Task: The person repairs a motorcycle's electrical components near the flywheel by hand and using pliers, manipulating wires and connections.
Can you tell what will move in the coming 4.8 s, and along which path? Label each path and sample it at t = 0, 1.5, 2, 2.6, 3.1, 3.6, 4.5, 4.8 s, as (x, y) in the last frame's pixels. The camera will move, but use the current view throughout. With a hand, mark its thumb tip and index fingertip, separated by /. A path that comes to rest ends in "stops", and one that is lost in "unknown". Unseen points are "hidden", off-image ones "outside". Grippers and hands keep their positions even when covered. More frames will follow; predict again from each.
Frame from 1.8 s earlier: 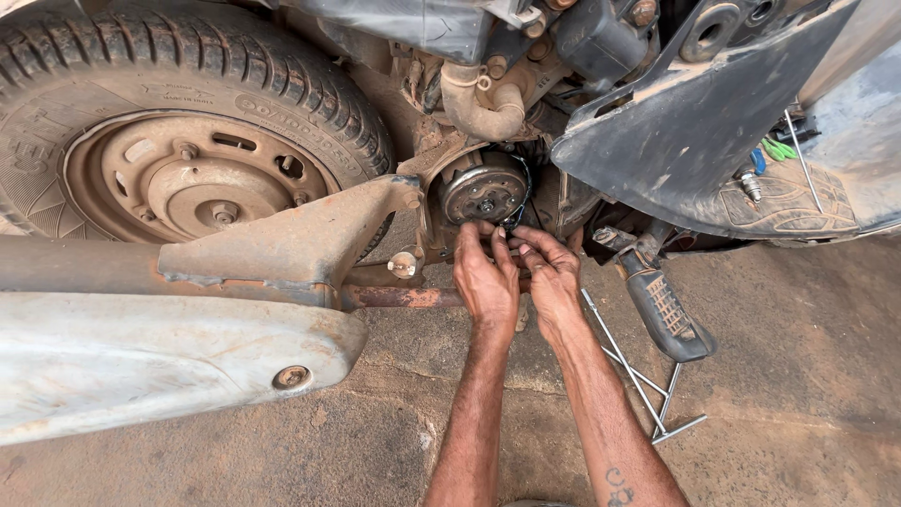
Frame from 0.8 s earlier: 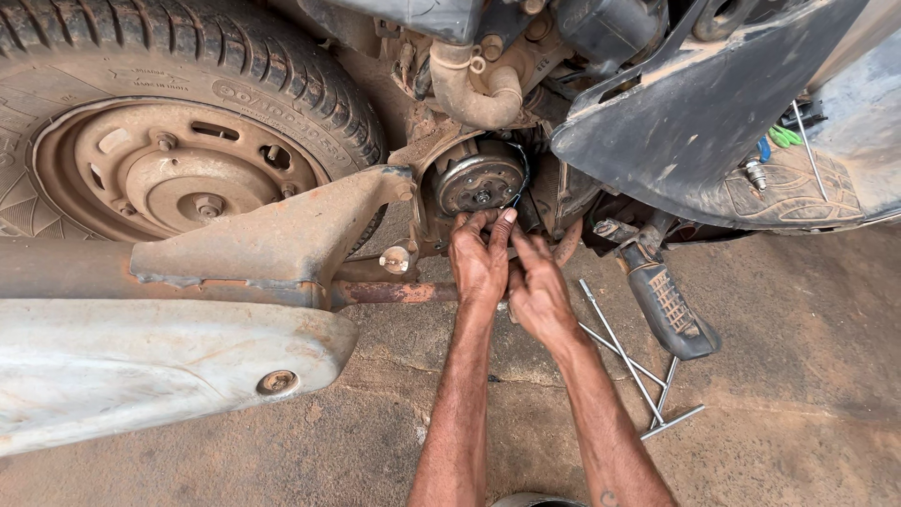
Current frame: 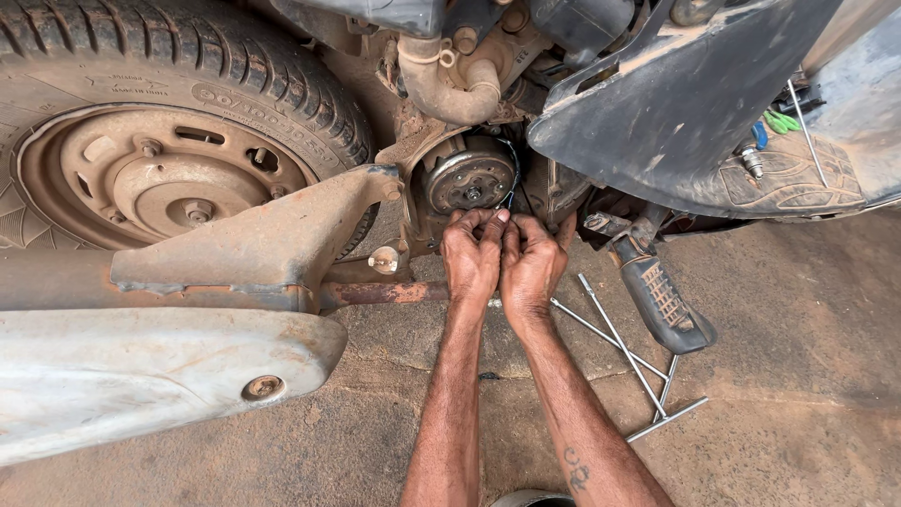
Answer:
blue and white wire bundle: (507, 200) (510, 206) (514, 205) stops
left hand: (503, 215)/(499, 217) (496, 225)/(502, 216) (502, 222)/(508, 217) (507, 220)/(509, 216) (504, 217)/(513, 218) (519, 228)/(518, 221) (517, 222)/(514, 212) (503, 224)/(507, 222)
right hand: (515, 228)/(513, 222) (512, 228)/(512, 228) (516, 238)/(515, 236) (516, 227)/(514, 223) (521, 240)/(519, 239) (514, 247)/(517, 243) (528, 245)/(524, 226) (520, 236)/(514, 219)

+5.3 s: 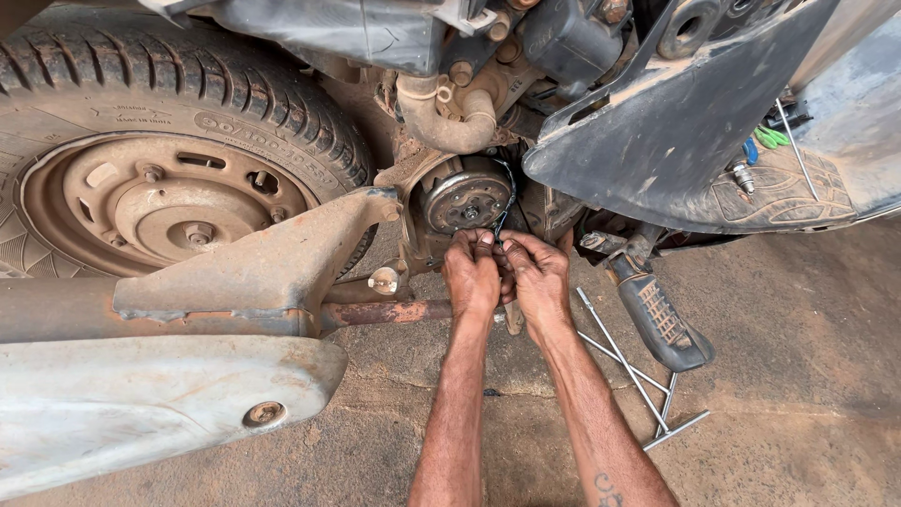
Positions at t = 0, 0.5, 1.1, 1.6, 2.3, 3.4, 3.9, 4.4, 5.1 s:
right hand: (507, 245)/(499, 237) (509, 256)/(507, 232) (513, 258)/(516, 230) (515, 240)/(511, 237) (513, 258)/(509, 260) (511, 244)/(508, 242) (501, 247)/(498, 248) (500, 254)/(502, 235) (504, 240)/(503, 236)

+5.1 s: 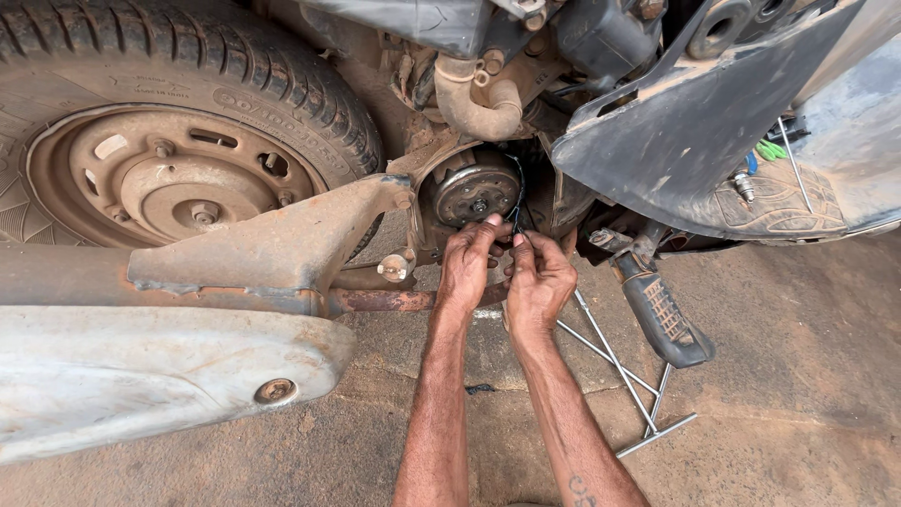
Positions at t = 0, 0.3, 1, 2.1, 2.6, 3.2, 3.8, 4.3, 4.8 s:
left hand: (494, 218)/(509, 228) (511, 231)/(512, 229) (498, 232)/(499, 229) (488, 234)/(480, 236) (505, 236)/(504, 230) (510, 228)/(511, 227) (512, 250)/(519, 243) (503, 236)/(510, 233) (523, 216)/(527, 222)
right hand: (519, 239)/(517, 235) (508, 248)/(506, 238) (505, 242)/(504, 225) (509, 239)/(511, 231) (516, 254)/(514, 236) (525, 248)/(540, 219) (521, 248)/(512, 246) (537, 257)/(531, 251) (536, 246)/(525, 264)

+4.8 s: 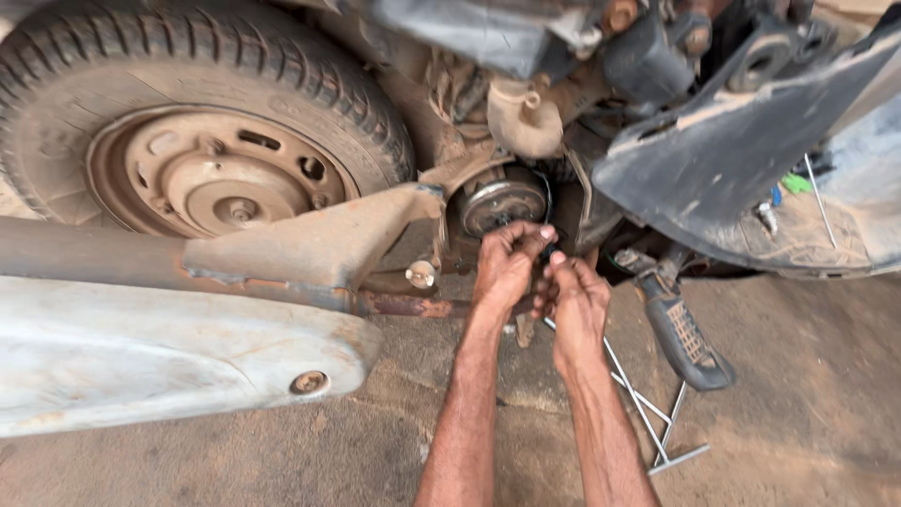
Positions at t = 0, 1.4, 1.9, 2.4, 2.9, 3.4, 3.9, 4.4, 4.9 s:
blue and white wire bundle: (548, 214) (549, 223) (552, 232) (552, 232) (551, 230) (548, 227) (540, 227) stops
strip of black electrical tape: (549, 252) (543, 345) (499, 382) stops
left hand: (547, 229)/(550, 235) (538, 231)/(549, 233) (526, 254)/(528, 241) (531, 255)/(530, 233) (528, 247)/(537, 230) (535, 235)/(537, 226) (518, 229)/(523, 242) (517, 231)/(524, 238) (521, 239)/(527, 236)
right hand: (558, 258)/(547, 275) (542, 352)/(530, 358) (518, 414)/(521, 386) (566, 312)/(560, 293) (555, 262)/(550, 250) (549, 250)/(543, 247) (551, 247)/(550, 242) (542, 265)/(547, 244) (519, 265)/(514, 255)

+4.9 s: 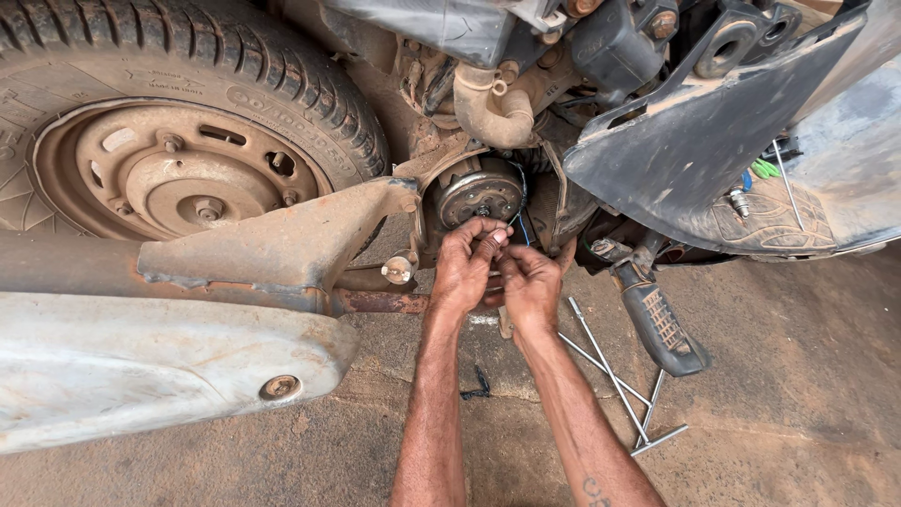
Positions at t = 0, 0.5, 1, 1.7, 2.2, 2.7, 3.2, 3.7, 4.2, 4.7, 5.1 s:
blue and white wire bundle: (522, 225) (532, 221) (529, 221) (532, 217) (533, 218) (534, 215) (535, 216) (534, 218) (534, 239) (539, 235) (541, 233)
left hand: (502, 232)/(508, 229) (494, 236)/(500, 222) (500, 236)/(501, 251) (505, 230)/(511, 229) (495, 241)/(505, 227) (511, 232)/(514, 219) (509, 231)/(515, 223) (522, 230)/(518, 219) (521, 239)/(521, 230) (528, 239)/(526, 241) (522, 240)/(530, 235)
right hand: (501, 259)/(495, 249) (512, 238)/(502, 245) (512, 245)/(513, 252) (519, 258)/(520, 237) (521, 250)/(523, 235) (527, 244)/(528, 231) (524, 234)/(522, 230) (532, 238)/(534, 244) (536, 258)/(527, 251) (531, 264)/(538, 243) (530, 257)/(540, 237)

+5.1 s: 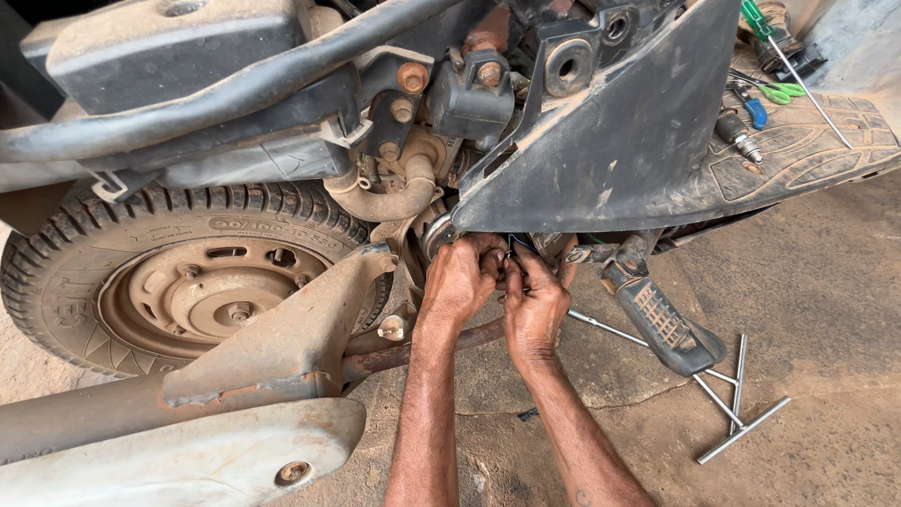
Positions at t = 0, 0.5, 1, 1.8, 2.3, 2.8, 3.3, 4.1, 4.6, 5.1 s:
left hand: (493, 256)/(502, 248) (491, 254)/(503, 249) (491, 252)/(494, 242) (487, 255)/(495, 239) (488, 255)/(494, 240) (477, 257)/(489, 240) stops
right hand: (511, 267)/(515, 245) (515, 260)/(512, 256) (510, 255)/(509, 245) (509, 256)/(511, 244) (510, 254)/(506, 249) (507, 244)/(506, 249) (509, 263)/(511, 247) (517, 248)/(512, 251) (506, 257)/(511, 243) (509, 252)/(499, 251)

